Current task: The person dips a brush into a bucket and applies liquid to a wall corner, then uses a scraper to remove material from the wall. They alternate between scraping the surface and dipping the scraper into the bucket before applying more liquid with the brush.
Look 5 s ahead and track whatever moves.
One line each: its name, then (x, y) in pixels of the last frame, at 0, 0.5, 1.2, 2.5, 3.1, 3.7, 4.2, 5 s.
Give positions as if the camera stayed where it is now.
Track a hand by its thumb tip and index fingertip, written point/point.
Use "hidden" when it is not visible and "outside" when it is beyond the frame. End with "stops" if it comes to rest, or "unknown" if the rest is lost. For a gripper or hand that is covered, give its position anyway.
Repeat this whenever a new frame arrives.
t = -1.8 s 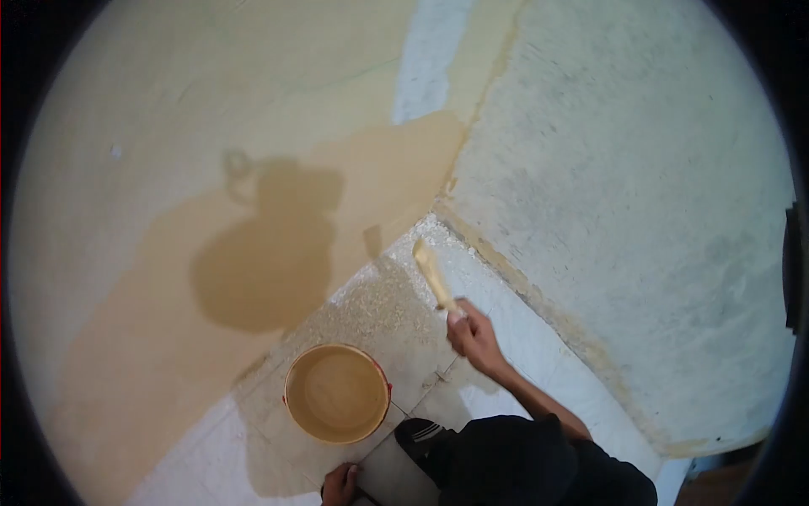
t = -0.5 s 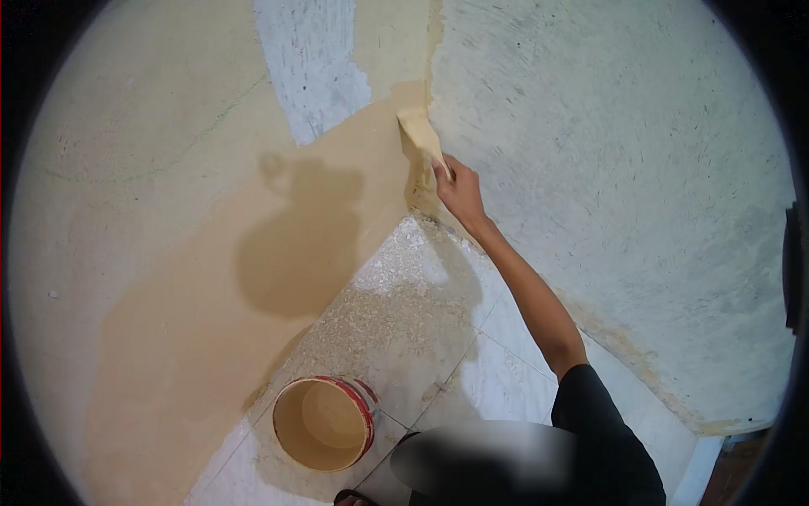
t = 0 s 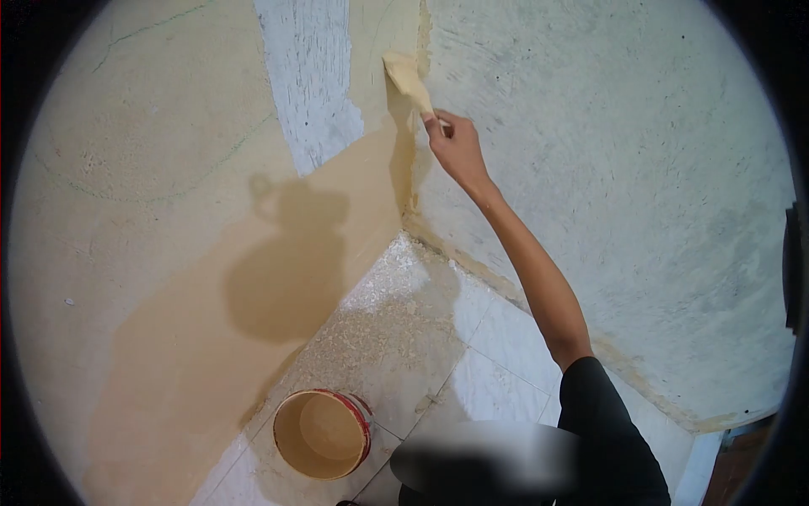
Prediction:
paint-covered flat brush: (413, 89) (417, 129) (416, 17) hidden (415, 108) (413, 118) (412, 148) (411, 188)
right hand: (433, 123)/(432, 126) (431, 114)/(455, 125) (426, 53)/(422, 58) outside (426, 132)/(425, 136) (427, 113)/(444, 121) unknown

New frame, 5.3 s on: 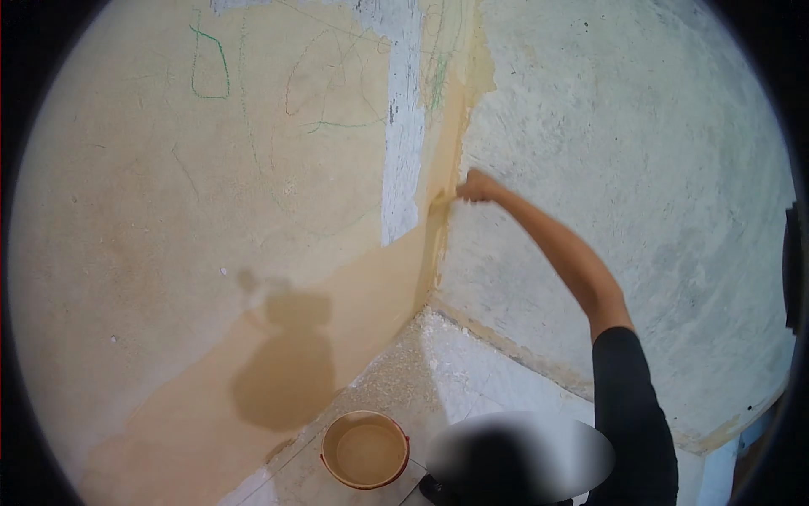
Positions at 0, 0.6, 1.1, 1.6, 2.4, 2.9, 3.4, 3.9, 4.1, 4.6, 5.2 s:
paint-covered flat brush: (445, 200) (471, 73) (446, 253) (445, 148) (434, 183) (433, 224) (406, 298) (376, 379) (365, 439) stops
left hand: (368, 499)/(361, 497) outside outside stops
right hand: (454, 191)/(469, 198) (477, 91)/(477, 104) (454, 255)/(463, 261) (461, 139)/(473, 142) (445, 208)/(449, 217) (445, 221)/(455, 226) unknown

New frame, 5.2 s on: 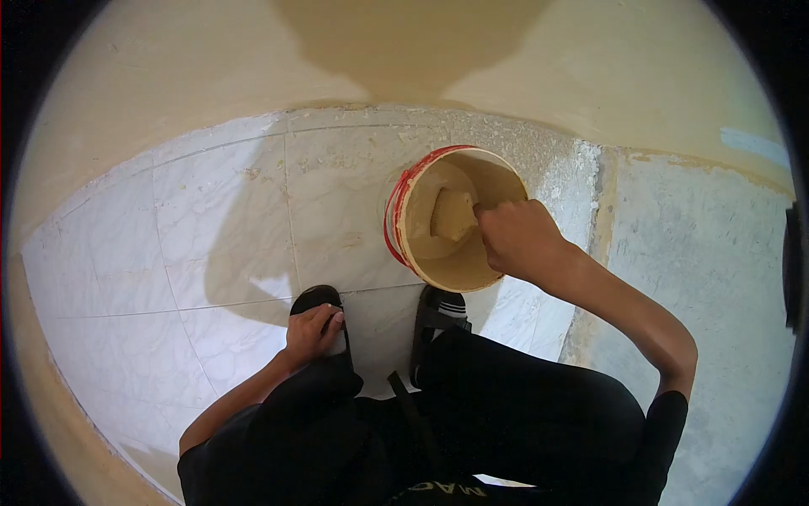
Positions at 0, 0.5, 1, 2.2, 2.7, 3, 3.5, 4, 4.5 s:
paint-covered flat brush: (463, 215) (506, 220) (484, 219) (462, 212) (462, 213) (461, 214) (504, 257) (496, 255) (494, 258)
left hand: (340, 316)/(338, 314) (340, 316)/(337, 314) (342, 316)/(338, 314) (341, 316)/(336, 314) (341, 317)/(336, 314) (341, 318)/(336, 315) (342, 316)/(339, 315) (325, 305)/(326, 309) (305, 301)/(303, 300)
right hand: (498, 241)/(494, 230) (541, 259)/(536, 226) (514, 249)/(514, 231) (490, 244)/(495, 238) (491, 244)/(496, 238) (489, 241)/(495, 235) (536, 289)/(526, 279) (534, 277)/(515, 314) (531, 280)/(514, 302)

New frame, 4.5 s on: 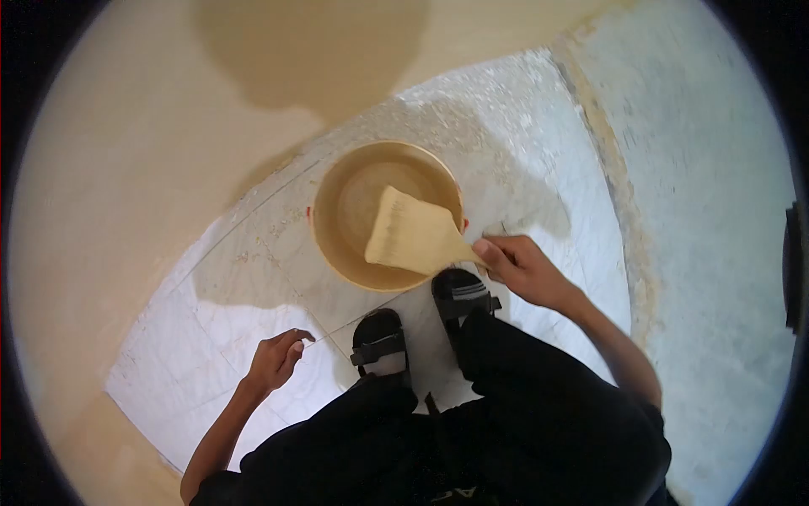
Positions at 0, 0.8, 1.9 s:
paint-covered flat brush: (430, 239) (437, 244) (419, 216)
left hand: (305, 342)/(311, 340) (323, 349)/(324, 347) (603, 460)/(619, 463)
right hand: (479, 243)/(484, 272) (506, 244)/(502, 227) (474, 216)/(465, 190)

